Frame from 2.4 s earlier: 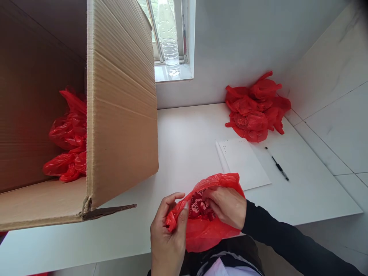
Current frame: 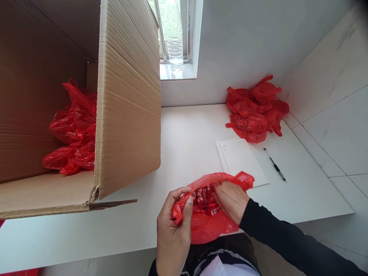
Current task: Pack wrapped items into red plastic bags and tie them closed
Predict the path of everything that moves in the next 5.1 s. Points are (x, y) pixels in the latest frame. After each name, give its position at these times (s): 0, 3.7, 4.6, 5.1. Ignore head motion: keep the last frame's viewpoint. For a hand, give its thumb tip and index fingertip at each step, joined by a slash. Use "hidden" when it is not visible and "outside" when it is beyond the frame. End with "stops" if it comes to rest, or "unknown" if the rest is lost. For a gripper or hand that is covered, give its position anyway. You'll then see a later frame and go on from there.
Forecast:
red plastic bag of wrapped candies: (208, 209) (234, 244) (235, 198) (207, 192)
left hand: (191, 198)/(189, 193) (147, 228)/(179, 242) unknown
right hand: (218, 192)/(213, 189) (275, 193)/(268, 179) (223, 234)/(224, 235) (214, 214)/(220, 210)

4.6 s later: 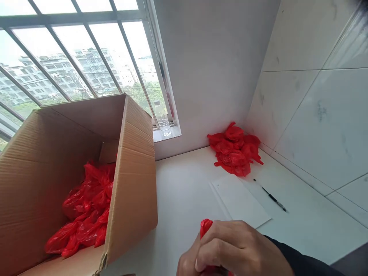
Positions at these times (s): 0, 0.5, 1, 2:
red plastic bag of wrapped candies: (208, 238) (198, 240) (205, 263) (210, 264)
right hand: (202, 270)/(202, 270) (204, 261)/(210, 256) (202, 235)/(192, 235) outside/(208, 249)

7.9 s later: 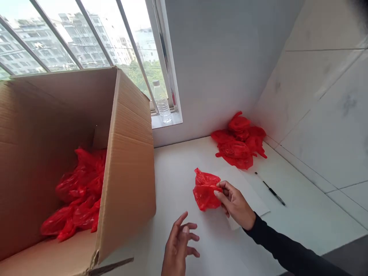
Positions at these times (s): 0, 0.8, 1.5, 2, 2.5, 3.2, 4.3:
red plastic bag of wrapped candies: (207, 192) (203, 248) (203, 245) (202, 246) (200, 249) (192, 256) (189, 268)
right hand: (215, 190)/(215, 191) (219, 238)/(214, 238) (220, 240)/(219, 230) (228, 229)/(230, 231) (230, 232)/(236, 238) (211, 267)/(202, 269) (213, 260)/(199, 253)

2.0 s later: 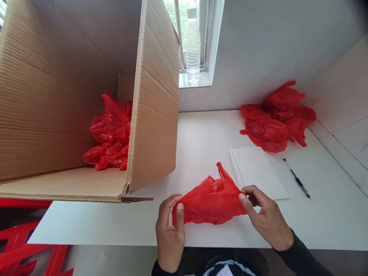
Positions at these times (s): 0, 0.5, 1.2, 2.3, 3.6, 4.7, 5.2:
red plastic bag of wrapped candies: (211, 202) (211, 204) (204, 207) (199, 214) (198, 212) (198, 214) (198, 215)
left hand: (183, 207)/(183, 198) (177, 220)/(179, 211) (179, 221)/(183, 219) (175, 219)/(176, 229) (176, 212)/(173, 233) (175, 210)/(171, 224) (173, 210)/(174, 213)
right hand: (241, 196)/(240, 198) (244, 199)/(248, 205) (222, 220)/(212, 218) (220, 214)/(207, 206) (210, 197)/(203, 199) (195, 211)/(196, 215) (200, 207)/(194, 202)

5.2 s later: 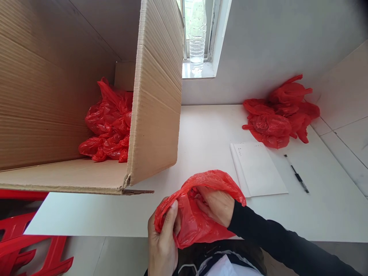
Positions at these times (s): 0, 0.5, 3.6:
right hand: (200, 200)/(194, 195) (213, 195)/(205, 195) (212, 190)/(211, 196)

